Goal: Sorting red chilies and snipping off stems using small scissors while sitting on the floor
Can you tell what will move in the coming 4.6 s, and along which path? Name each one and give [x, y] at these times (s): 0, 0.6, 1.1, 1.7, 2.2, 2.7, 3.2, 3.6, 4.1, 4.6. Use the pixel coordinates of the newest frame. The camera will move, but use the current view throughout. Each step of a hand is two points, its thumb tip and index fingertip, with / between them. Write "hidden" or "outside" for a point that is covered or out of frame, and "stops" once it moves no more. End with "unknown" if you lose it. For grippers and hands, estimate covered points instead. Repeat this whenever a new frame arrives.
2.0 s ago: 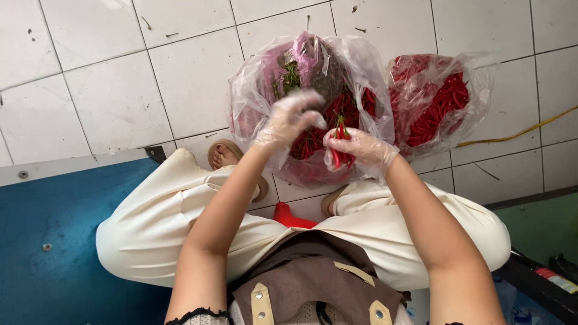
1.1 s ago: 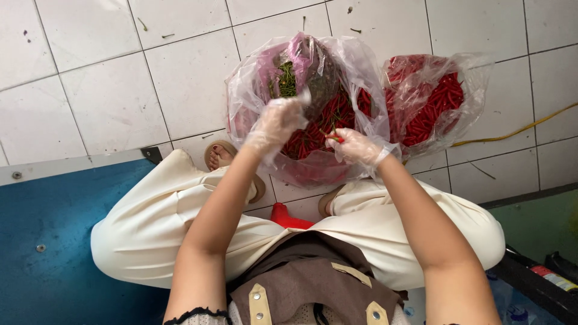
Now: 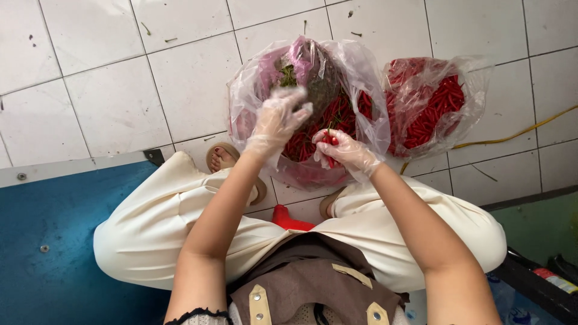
bunch of red chilies: [331, 144] [327, 143] [332, 140] [331, 150] [350, 128] [353, 125] [330, 139] [346, 128] [341, 134] [350, 121]
left hand: [310, 113]/[305, 92] [323, 135]/[316, 135] [312, 119]/[308, 125] [327, 144]/[324, 146] [285, 96]/[275, 80] [341, 143]/[337, 141] [320, 130]/[320, 130] [333, 132]/[325, 135] [328, 136]/[327, 144] [340, 151]/[339, 155]
right hand: [317, 147]/[315, 141] [316, 154]/[317, 149] [328, 145]/[323, 138] [323, 158]/[323, 155] [346, 109]/[344, 111] [361, 105]/[354, 106] [316, 142]/[317, 139] [341, 114]/[340, 114] [331, 123]/[332, 124] [357, 104]/[353, 104]

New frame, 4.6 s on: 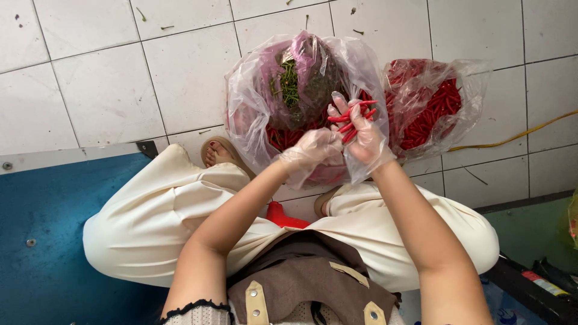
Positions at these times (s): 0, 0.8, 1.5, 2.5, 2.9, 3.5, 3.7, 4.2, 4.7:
bunch of red chilies: [350, 121] [343, 138] [345, 136] [361, 122] [406, 111] hidden hidden hidden hidden
left hand: [340, 151]/[339, 155] [330, 157]/[331, 159] [334, 160]/[335, 161] [309, 120]/[313, 117] [286, 95]/[289, 100] [296, 152]/[300, 154] [300, 183]/[302, 179] [293, 182]/[293, 182] [325, 153]/[321, 150]
right hand: [358, 104]/[354, 103] [341, 125]/[341, 127] [342, 123]/[339, 124] [355, 112]/[356, 108] [401, 99]/[404, 102] [390, 81]/[391, 75] [323, 136]/[319, 136] [323, 178]/[324, 175] [338, 158]/[337, 152]

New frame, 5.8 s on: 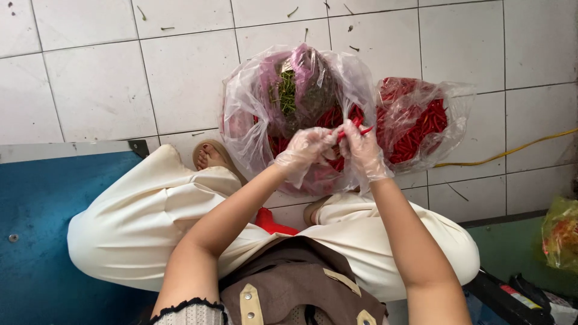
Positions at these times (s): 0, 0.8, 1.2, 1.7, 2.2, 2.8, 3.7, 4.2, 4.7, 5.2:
bunch of red chilies: [350, 132] [348, 139] [348, 144] [352, 135] [347, 136] [355, 129] [353, 134] [350, 135] [335, 146] [354, 144]
left hand: [336, 137]/[335, 137] [333, 148]/[331, 150] [330, 151]/[329, 157] [329, 144]/[331, 146] [325, 146]/[328, 148] [318, 138]/[315, 137] [324, 136]/[324, 136] [338, 156]/[327, 154] [330, 163]/[327, 167] [334, 160]/[333, 163]
right hand: [350, 120]/[343, 127] [340, 130]/[338, 136] [339, 134]/[338, 138] [347, 124]/[345, 127] [339, 130]/[333, 134] [349, 120]/[340, 123] [355, 124]/[348, 128] [355, 120]/[343, 122] [328, 134]/[318, 144] [373, 123]/[368, 124]

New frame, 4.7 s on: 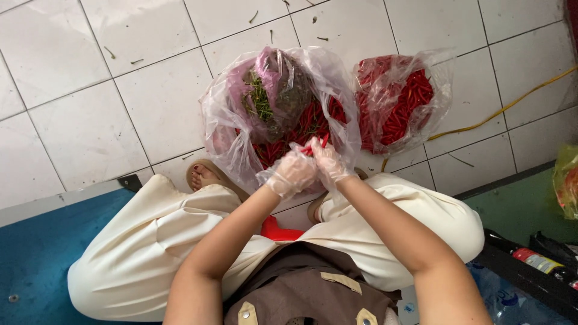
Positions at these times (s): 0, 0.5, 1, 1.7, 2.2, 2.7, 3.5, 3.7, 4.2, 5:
bunch of red chilies: [313, 146] [335, 140] [319, 128] [321, 131] [402, 112] hidden hidden hidden hidden hidden
pink plastic bag of green stems: [272, 90] [272, 90] [272, 90] [272, 90] [272, 90] [263, 95] [266, 98] [266, 97] [264, 101] [277, 108]
left hand: [314, 163]/[312, 166] [315, 161]/[315, 163] [310, 153]/[307, 149] [312, 156]/[308, 156] [255, 102]/[246, 93] [240, 99]/[226, 101] [231, 98]/[234, 101] [213, 95]/[225, 95] [215, 104]/[214, 87] [282, 210]/[288, 210]
right hand: [304, 136]/[297, 146] [350, 115]/[344, 117] [313, 125]/[307, 132] [318, 123]/[310, 135] [414, 99]/[411, 106] [267, 98]/[290, 62] [255, 144]/[256, 131] [258, 138]/[258, 139] [256, 138]/[259, 142] [314, 185]/[322, 187]

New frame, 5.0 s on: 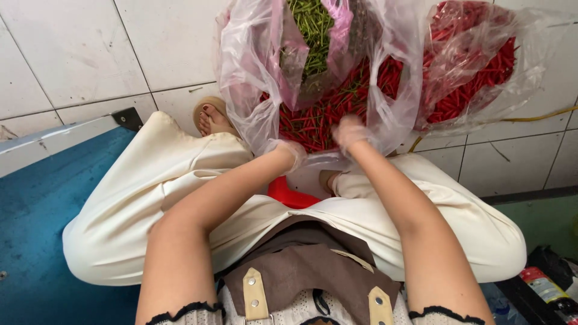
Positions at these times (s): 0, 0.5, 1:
bunch of red chilies: hidden [329, 117] [352, 117]
left hand: [294, 154]/[300, 154] [296, 134]/[302, 136] [331, 106]/[317, 110]
right hand: [336, 134]/[343, 137] [327, 129]/[338, 128] [347, 130]/[349, 121]

